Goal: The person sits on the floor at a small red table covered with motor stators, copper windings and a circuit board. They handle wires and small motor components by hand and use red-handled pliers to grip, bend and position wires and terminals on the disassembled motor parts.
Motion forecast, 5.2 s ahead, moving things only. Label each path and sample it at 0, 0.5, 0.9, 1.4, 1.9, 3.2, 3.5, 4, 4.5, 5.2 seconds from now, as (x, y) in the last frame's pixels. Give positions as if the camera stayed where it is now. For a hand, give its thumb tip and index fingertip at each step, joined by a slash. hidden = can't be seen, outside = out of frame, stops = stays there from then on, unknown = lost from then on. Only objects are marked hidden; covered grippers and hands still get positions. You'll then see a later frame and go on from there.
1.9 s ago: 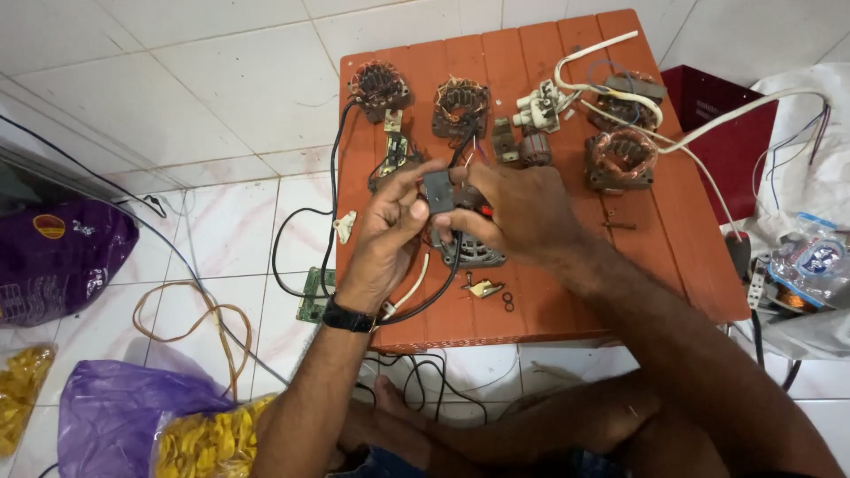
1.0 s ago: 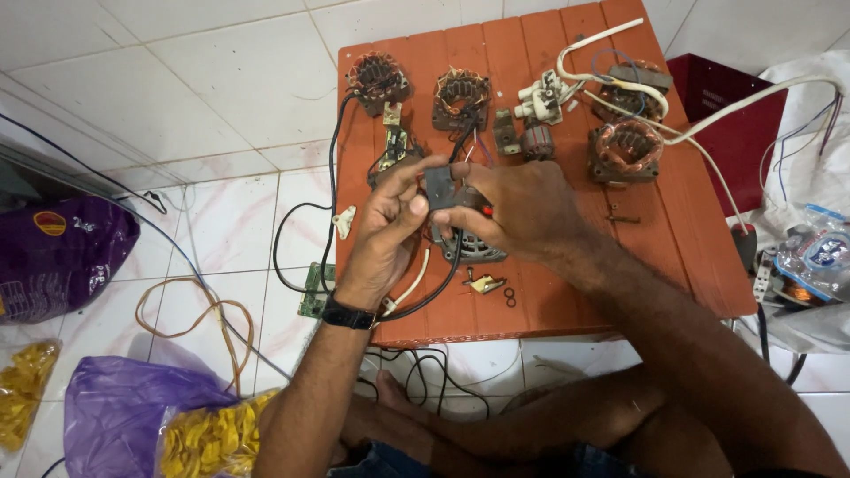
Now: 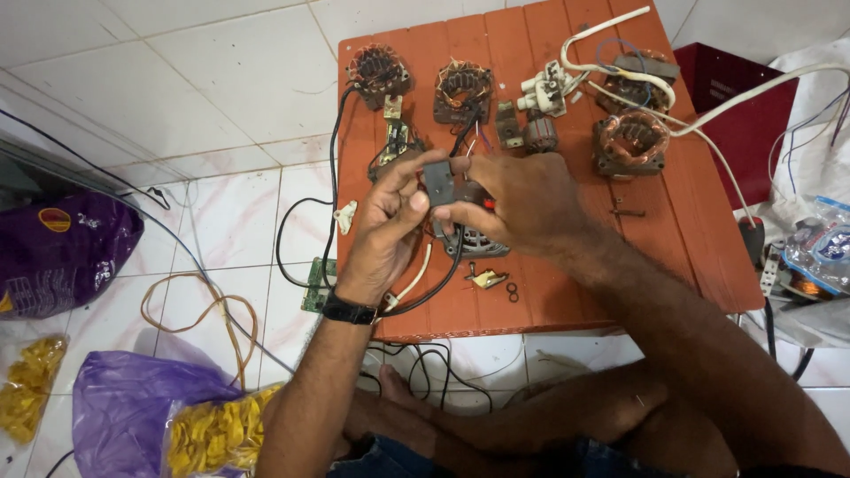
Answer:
red utility knife: (489, 203) (484, 211) (490, 207) (498, 183) (494, 186) (506, 175) (499, 179) (493, 179) (493, 183) (497, 193)
left hand: (419, 198)/(436, 154) (420, 199)/(436, 151) (412, 189)/(419, 140) (407, 192)/(412, 153) (419, 198)/(420, 153) (418, 172)/(433, 184) (421, 171)/(433, 188) (423, 176)/(432, 190) (427, 179)/(433, 188) (430, 180)/(437, 187)
right hand: (440, 216)/(472, 190) (433, 224)/(461, 207) (439, 230)/(478, 201) (447, 194)/(488, 175) (445, 209)/(489, 179) (450, 189)/(496, 165) (450, 201)/(490, 170) (452, 202)/(489, 167) (451, 204)/(491, 169) (449, 213)/(484, 186)

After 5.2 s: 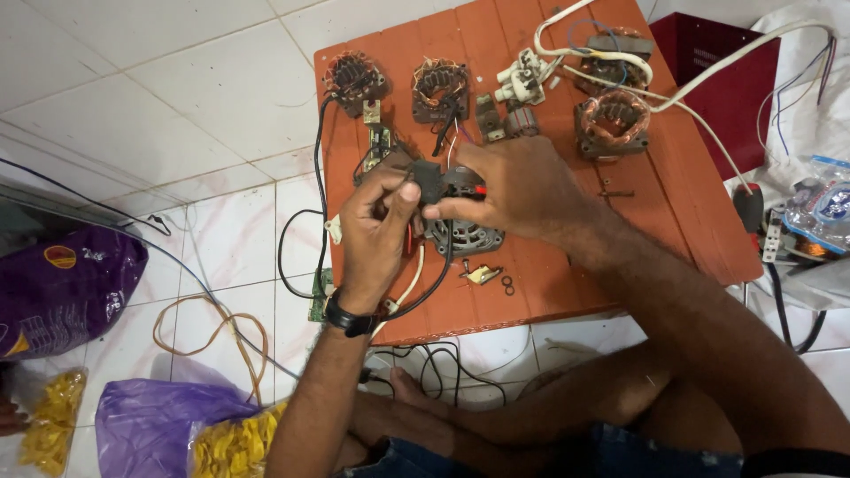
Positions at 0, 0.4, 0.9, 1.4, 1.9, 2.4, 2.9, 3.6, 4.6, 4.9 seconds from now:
small black box capacitor: (428, 181) (424, 182) (425, 184) (407, 178) (386, 184) (366, 200) (342, 248) (309, 280) (300, 275) (282, 280)
red utility knife: (479, 190) (478, 190) (480, 189) (475, 136) (500, 145) (521, 118) (482, 131) (485, 131) (449, 180) (434, 185)
left hand: (410, 184)/(419, 190) (407, 183)/(418, 188) (418, 187)/(424, 179) (396, 188)/(403, 167) (384, 189)/(387, 163) (385, 192)/(388, 166) (401, 209)/(402, 186) (377, 216)/(388, 193) (378, 226)/(372, 201) (377, 224)/(371, 196)
right hand: (434, 215)/(467, 184) (430, 212)/(464, 186) (427, 214)/(464, 184) (473, 122)/(500, 149) (452, 170)/(496, 144) (478, 137)/(489, 93) (452, 145)/(459, 104) (464, 143)/(466, 101) (454, 183)/(451, 153) (461, 176)/(459, 164)

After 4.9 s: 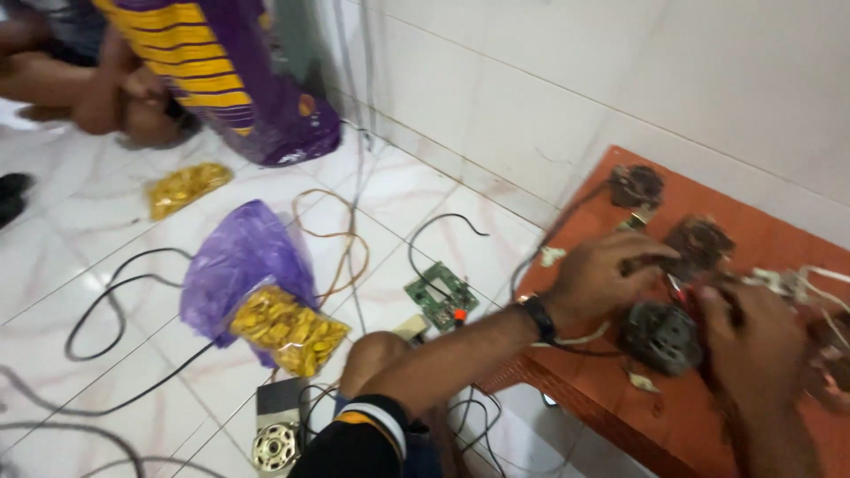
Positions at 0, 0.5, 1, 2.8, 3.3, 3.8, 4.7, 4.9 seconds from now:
small black box capacitor: (653, 262) (677, 270) (702, 280) (734, 307) stops
red utility knife: (680, 287) hidden hidden (733, 334) stops
white power cord with plug: (584, 337) (584, 337) (584, 337) (560, 336) (556, 344) (552, 342) (488, 411) (498, 402)
left hand: (655, 278)/(671, 258) (668, 299)/(697, 284) (678, 297)/(694, 265) (571, 262)/(576, 244) (577, 271)/(580, 259) (493, 312)/(489, 284) (484, 352)/(509, 375) (543, 434)/(565, 413)
right hand: (713, 299)/(714, 289) (700, 303)/(703, 289) (684, 296)/(700, 276) unknown

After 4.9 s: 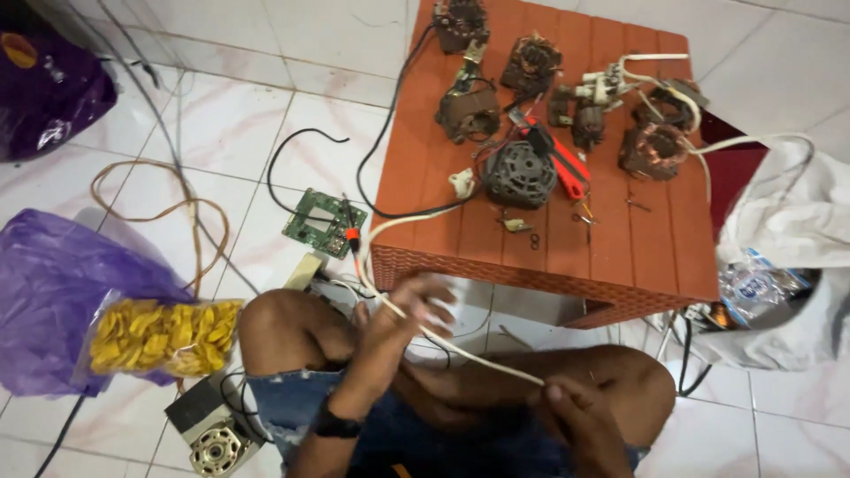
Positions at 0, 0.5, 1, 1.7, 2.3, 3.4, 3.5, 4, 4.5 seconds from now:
white power cord with plug: (385, 303) (345, 250) (354, 234) (367, 223) (369, 223) (373, 220) stops
left hand: (428, 312)/(446, 283) (462, 299)/(477, 305) (496, 345)/(505, 331) (501, 270)/(506, 282) (492, 250)/(492, 261) (497, 299)/(505, 291) (497, 300)/(504, 292) (488, 288)/(488, 278) (490, 273)/(488, 272)
right hand: (555, 389)/(534, 405) (528, 335)/(527, 316) (542, 294)/(538, 290) (528, 286)/(531, 275) (516, 285)/(510, 275) (530, 284)/(523, 271) (529, 283)/(517, 273) (519, 286)/(522, 279) (514, 286)/(518, 273)

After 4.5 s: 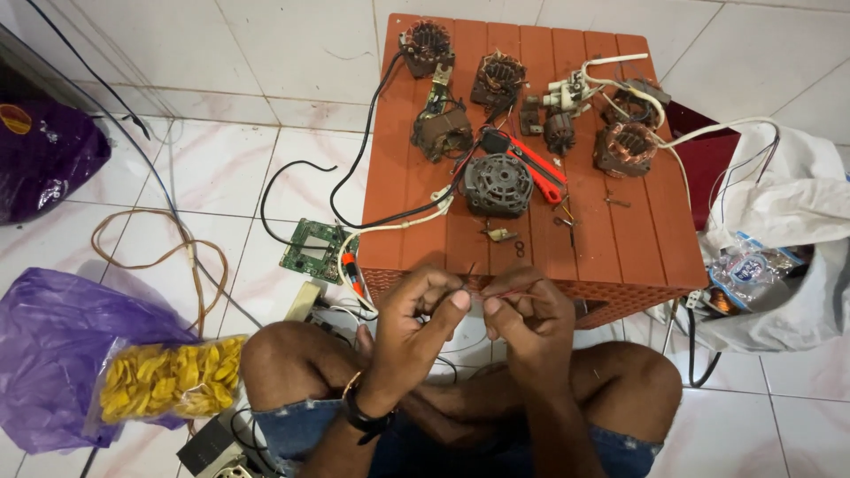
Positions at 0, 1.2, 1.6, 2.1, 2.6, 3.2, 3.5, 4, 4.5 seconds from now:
red utility knife: (534, 167) (534, 167) (528, 150) (617, 192) (550, 215) (549, 214) (549, 217) (544, 215) (541, 216)
white power cord with plug: (341, 259) (336, 248) (344, 234) (336, 243) (333, 246) (328, 248) stops
left hand: (463, 301)/(462, 299) (494, 159)/(490, 164) (506, 152)/(501, 159) (489, 153)/(490, 165) (492, 158)/(495, 173) (489, 161)/(490, 174) (489, 159)/(491, 174) (489, 160)/(488, 176) (485, 163)/(485, 179)
right hand: (491, 309)/(492, 296) (559, 189)/(571, 170) (535, 180)/(547, 154) (609, 209)/(637, 174) (564, 200)/(564, 178) (572, 201)/(570, 192) (572, 194)/(565, 206) (569, 191)/(574, 168) (563, 167)/(544, 163)

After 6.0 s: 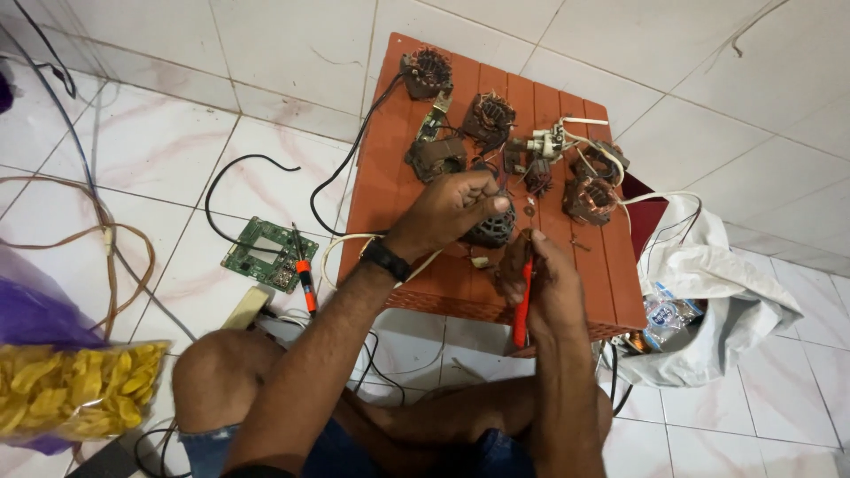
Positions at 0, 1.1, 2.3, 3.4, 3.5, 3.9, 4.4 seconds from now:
red utility knife: (525, 289) (534, 284) (541, 344) (544, 340) (540, 340) (535, 349) (531, 340)
left hand: (503, 196)/(484, 213) (518, 237)/(509, 224) (500, 261)/(491, 272) (531, 279)/(533, 286) (528, 275)/(526, 286) (527, 283)/(520, 294) (527, 287)/(520, 282)
right hand: (538, 232)/(512, 267) (557, 225)/(532, 253) (570, 276)/(554, 312) (558, 281)/(535, 308) (555, 282)/(533, 309) (555, 287)/(532, 331) (560, 282)/(528, 308)

